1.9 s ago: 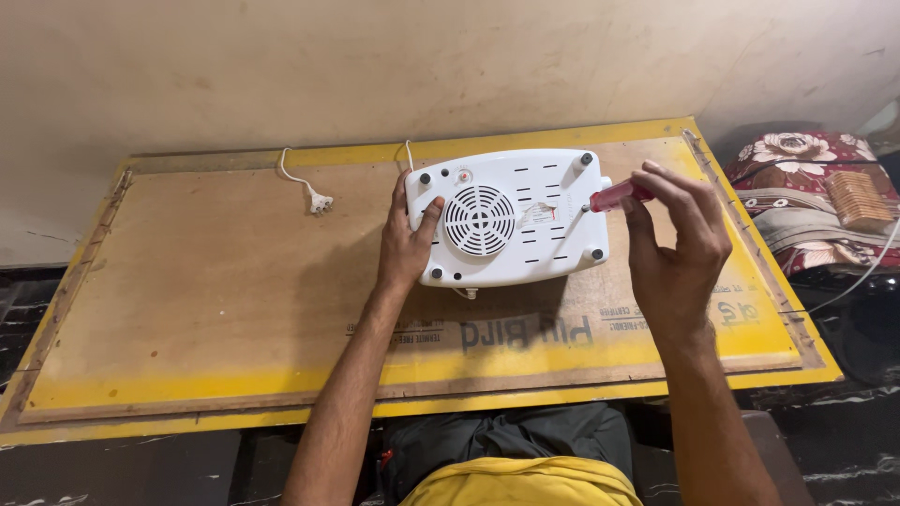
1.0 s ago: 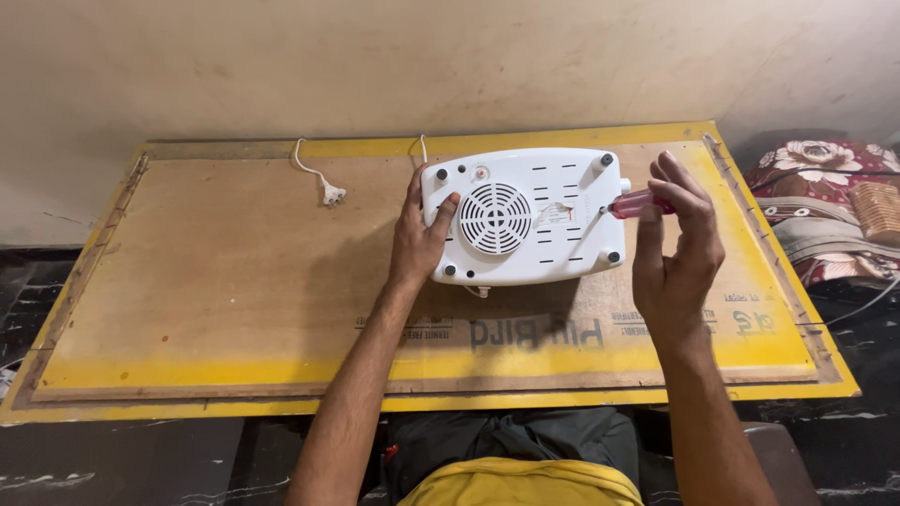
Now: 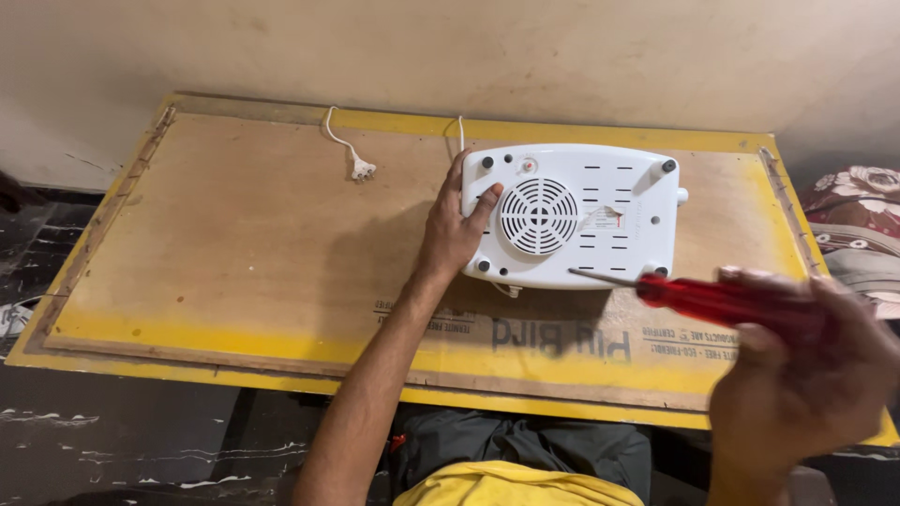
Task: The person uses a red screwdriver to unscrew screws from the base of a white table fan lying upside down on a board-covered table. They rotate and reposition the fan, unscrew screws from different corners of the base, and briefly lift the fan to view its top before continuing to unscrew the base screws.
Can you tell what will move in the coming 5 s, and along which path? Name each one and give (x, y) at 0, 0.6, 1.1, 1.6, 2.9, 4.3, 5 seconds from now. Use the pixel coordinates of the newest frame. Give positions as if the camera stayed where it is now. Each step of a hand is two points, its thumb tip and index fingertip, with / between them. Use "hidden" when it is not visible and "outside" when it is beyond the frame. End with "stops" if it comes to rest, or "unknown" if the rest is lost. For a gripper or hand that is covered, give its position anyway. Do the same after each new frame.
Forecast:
red-handled screwdriver: (689, 297) (562, 298) (560, 286) (547, 286) (533, 289) (525, 288) (524, 280)
right hand: (753, 315)/(806, 302) (579, 310)/(614, 276) (570, 302)/(613, 266) (550, 299)/(583, 264) (532, 317)/(555, 280) (527, 324)/(536, 297) (529, 306)/(546, 278)

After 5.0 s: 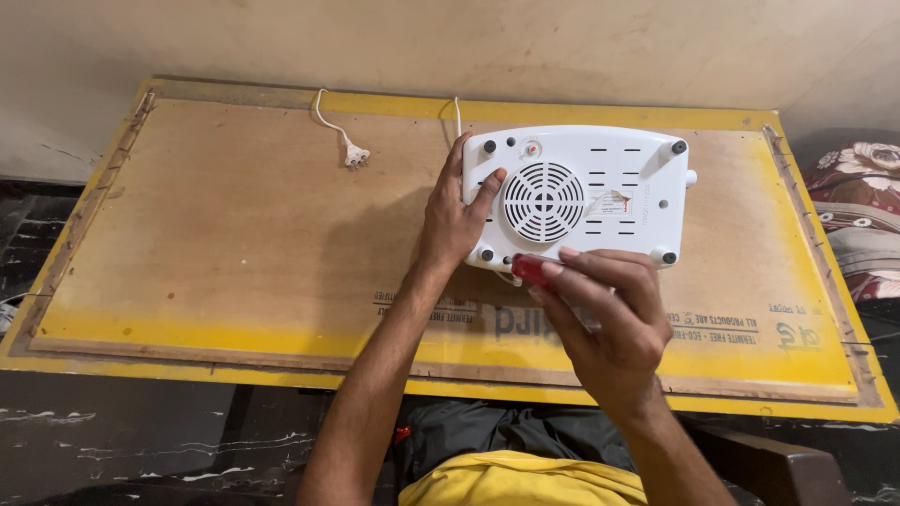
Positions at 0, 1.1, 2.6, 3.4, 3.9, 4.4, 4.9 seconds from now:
red-handled screwdriver: (529, 268) (524, 277) (523, 281) (525, 270) (534, 280) (533, 283) (537, 287)
right hand: (534, 295)/(552, 266) (527, 309)/(530, 277) (523, 306)/(523, 279) (527, 304)/(526, 289) (535, 305)/(557, 283) (527, 306)/(558, 295) (528, 319)/(557, 315)

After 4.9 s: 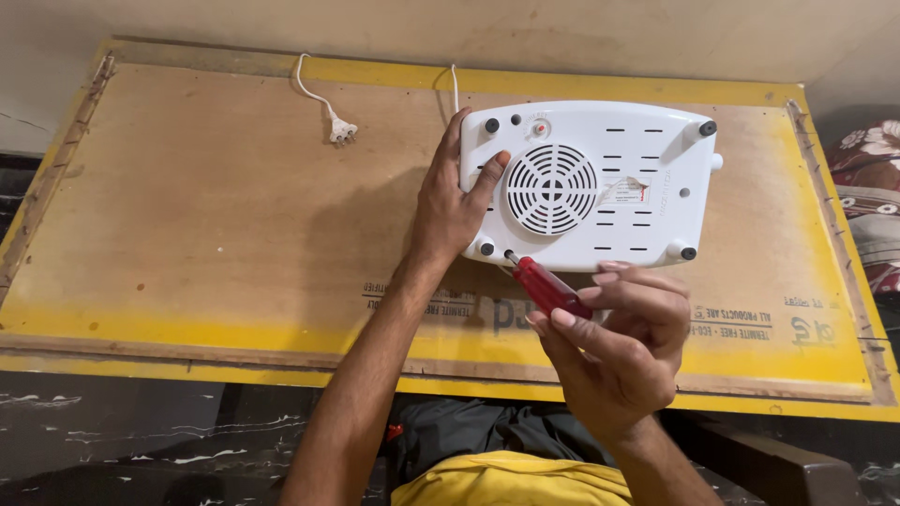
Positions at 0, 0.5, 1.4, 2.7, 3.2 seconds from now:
red-handled screwdriver: (541, 284) (546, 284) (554, 281) (532, 299) (606, 288)
right hand: (531, 318)/(563, 317) (553, 313)/(590, 299) (563, 306)/(602, 288) (525, 341)/(528, 302) (677, 316)/(718, 280)

